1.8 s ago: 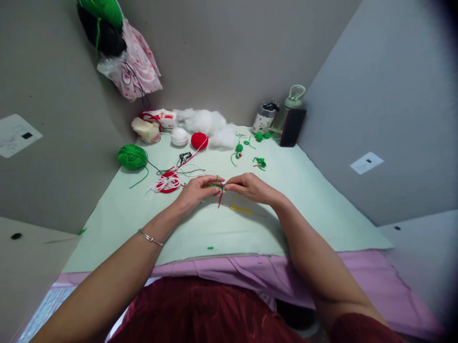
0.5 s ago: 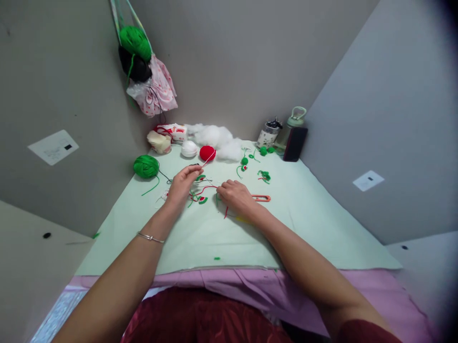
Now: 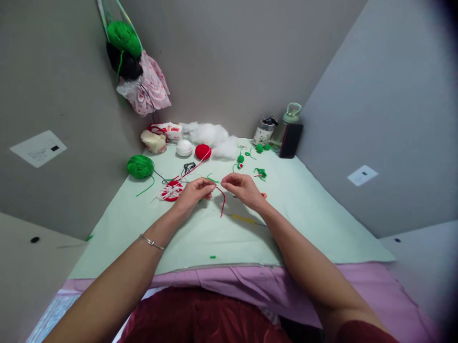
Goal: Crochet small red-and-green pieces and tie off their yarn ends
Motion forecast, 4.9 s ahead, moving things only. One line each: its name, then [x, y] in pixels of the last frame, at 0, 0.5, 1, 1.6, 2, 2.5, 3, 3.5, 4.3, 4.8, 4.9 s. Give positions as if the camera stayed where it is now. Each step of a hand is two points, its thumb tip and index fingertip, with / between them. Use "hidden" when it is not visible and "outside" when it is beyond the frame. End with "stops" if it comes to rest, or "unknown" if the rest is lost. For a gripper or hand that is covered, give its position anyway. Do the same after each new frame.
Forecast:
red, white and green crocheted piece: [240, 166] [240, 166] [240, 166] [240, 166] [240, 164] [224, 186] [224, 188] [224, 185] [217, 190] stops
needle threaded with green yarn: [216, 181] [221, 186] [230, 181] [252, 166] [238, 165] [227, 194] [227, 196] [228, 191] stops
left hand: [216, 186]/[214, 187] [221, 189]/[218, 194] [228, 199]/[222, 200] [225, 195]/[224, 195] [224, 194]/[223, 194] [225, 196]/[220, 181] [223, 189]/[221, 183] [211, 179]/[213, 178] [222, 191]/[222, 189] stops
right hand: [222, 185]/[222, 187] [222, 186]/[223, 188] [232, 171]/[235, 174] [249, 157]/[252, 161] [240, 168]/[236, 167] [228, 186]/[228, 187] [226, 190]/[225, 190] [228, 184]/[229, 183] [227, 188]/[228, 189] stops

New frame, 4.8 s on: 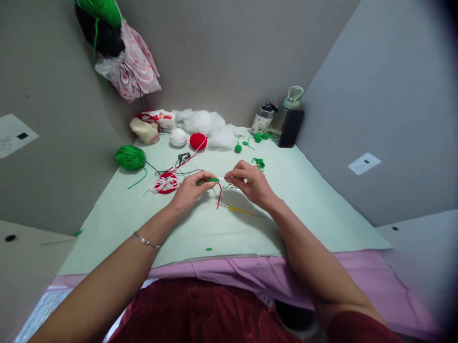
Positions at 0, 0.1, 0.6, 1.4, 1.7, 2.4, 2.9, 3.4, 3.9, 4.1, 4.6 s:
needle threaded with green yarn: [224, 181] [224, 181] [219, 185] [222, 189] [222, 189] [222, 189] [222, 188] [223, 188] [225, 189] [224, 190] [225, 186]
right hand: [227, 179]/[224, 180] [226, 179]/[223, 180] [221, 185]/[218, 185] [223, 189]/[225, 187] [221, 189]/[220, 188] [219, 187]/[219, 187] [222, 184]/[219, 185] [225, 186]/[221, 188] [223, 183]/[224, 183] stops

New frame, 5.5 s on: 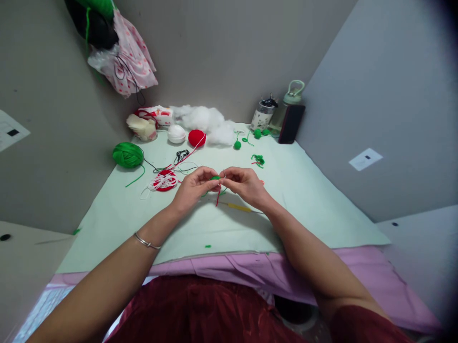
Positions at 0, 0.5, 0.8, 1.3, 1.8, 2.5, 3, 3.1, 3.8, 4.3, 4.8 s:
red, white and green crocheted piece: [215, 178] [213, 179] [213, 178] [214, 181] [217, 188] [217, 182] [215, 185] [215, 185] [215, 182] [215, 180] [212, 181]
needle threaded with green yarn: [222, 183] [224, 177] [223, 179] [223, 181] [223, 188] [221, 182] hidden hidden hidden [216, 176] [212, 175]
left hand: [221, 181]/[216, 177] [218, 181]/[217, 179] [218, 180]/[217, 178] [219, 183]/[219, 182] [221, 189]/[221, 190] [220, 183]/[220, 183] [220, 182]/[219, 182] [220, 183]/[218, 183] [219, 182]/[212, 184] stops
right hand: [219, 180]/[219, 181] [225, 176]/[226, 176] [228, 175]/[221, 176] [229, 177]/[223, 180] [226, 185]/[223, 187] [223, 179]/[221, 180] [218, 184]/[213, 182] [219, 183]/[213, 184] [216, 181]/[210, 183] [218, 172]/[218, 175] [218, 182]/[211, 187]

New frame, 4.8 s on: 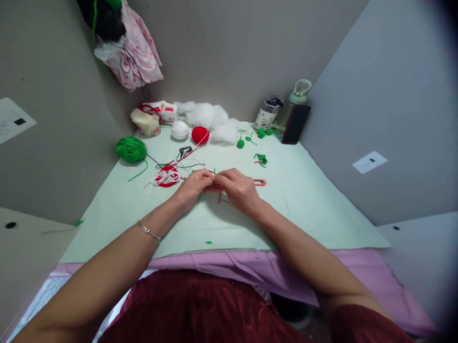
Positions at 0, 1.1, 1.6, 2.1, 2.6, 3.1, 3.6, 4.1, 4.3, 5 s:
red, white and green crocheted piece: [215, 178] [216, 174] [207, 167] [205, 166] [212, 172] [215, 175] stops
needle threaded with green yarn: [215, 172] [223, 176] [228, 170] [223, 179] [224, 178] [223, 181] [225, 174] [228, 174] [228, 175] [224, 179]
left hand: [221, 179]/[214, 180] [220, 175]/[215, 174] [214, 170]/[207, 167] [212, 167]/[205, 166] [218, 175]/[205, 170] [220, 178]/[214, 175] [219, 177]/[212, 169] [220, 176]/[219, 172] [221, 177]/[220, 172] [223, 179]/[221, 175]
right hand: [221, 179]/[214, 184] [228, 165]/[230, 170] [230, 169]/[231, 175] [228, 183]/[229, 188] [230, 174]/[219, 170] [228, 178]/[216, 176] [226, 174]/[221, 165] [230, 170]/[229, 172] [230, 171]/[227, 172] [228, 176]/[224, 180]

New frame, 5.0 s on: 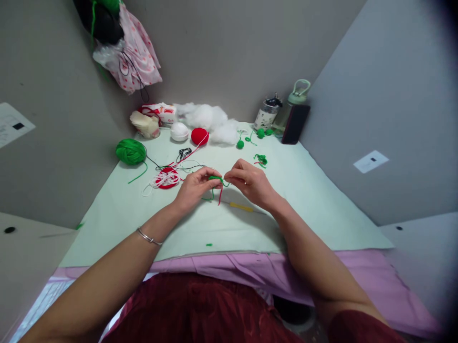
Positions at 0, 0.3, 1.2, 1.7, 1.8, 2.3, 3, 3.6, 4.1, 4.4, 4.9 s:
red, white and green crocheted piece: [216, 178] [217, 178] [220, 181] [220, 181] [220, 180] [221, 180] [219, 180] [218, 183] [220, 184] [220, 187] [221, 191]
needle threaded with green yarn: [224, 180] [227, 178] [226, 182] [225, 182] [225, 180] [223, 183] [221, 183] [225, 191] [220, 177] [223, 177] [228, 179]
left hand: [223, 180]/[221, 177] [220, 178]/[219, 176] [223, 180]/[221, 175] [223, 181]/[221, 175] [222, 180]/[220, 174] [223, 180]/[219, 176] [222, 178]/[216, 174] [223, 184]/[218, 179] [223, 186]/[217, 181] [223, 183]/[216, 181] [224, 193]/[218, 187]
right hand: [229, 177]/[224, 181] [232, 175]/[227, 178] [227, 179]/[225, 181] [225, 179]/[226, 181] [223, 177]/[227, 180] [226, 179]/[221, 176] [224, 180]/[220, 179] [221, 183]/[216, 183] [218, 177]/[217, 181] [219, 177]/[217, 182] [227, 165]/[229, 171]

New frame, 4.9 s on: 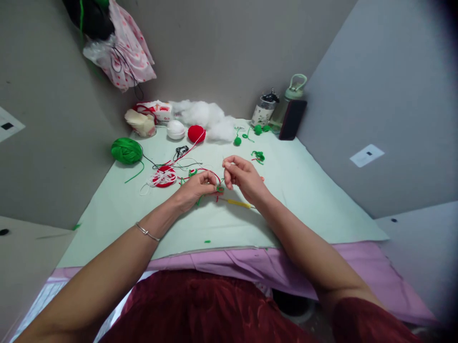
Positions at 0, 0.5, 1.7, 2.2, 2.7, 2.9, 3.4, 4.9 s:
needle threaded with green yarn: [224, 175] [244, 165] [226, 179] [223, 178] [226, 175] [227, 174] [230, 170] [226, 176]
left hand: [221, 189]/[215, 184] [221, 186]/[220, 180] [220, 182]/[222, 180] [221, 183]/[220, 177] [221, 181]/[215, 178] [221, 182]/[215, 179] [222, 186]/[216, 181] [218, 180]/[221, 178]
right hand: [223, 162]/[225, 167] [246, 153]/[245, 155] [229, 176]/[227, 179] [224, 179]/[223, 179] [220, 180]/[215, 183] [219, 182]/[215, 185] [235, 157]/[234, 162] [231, 174]/[227, 177]

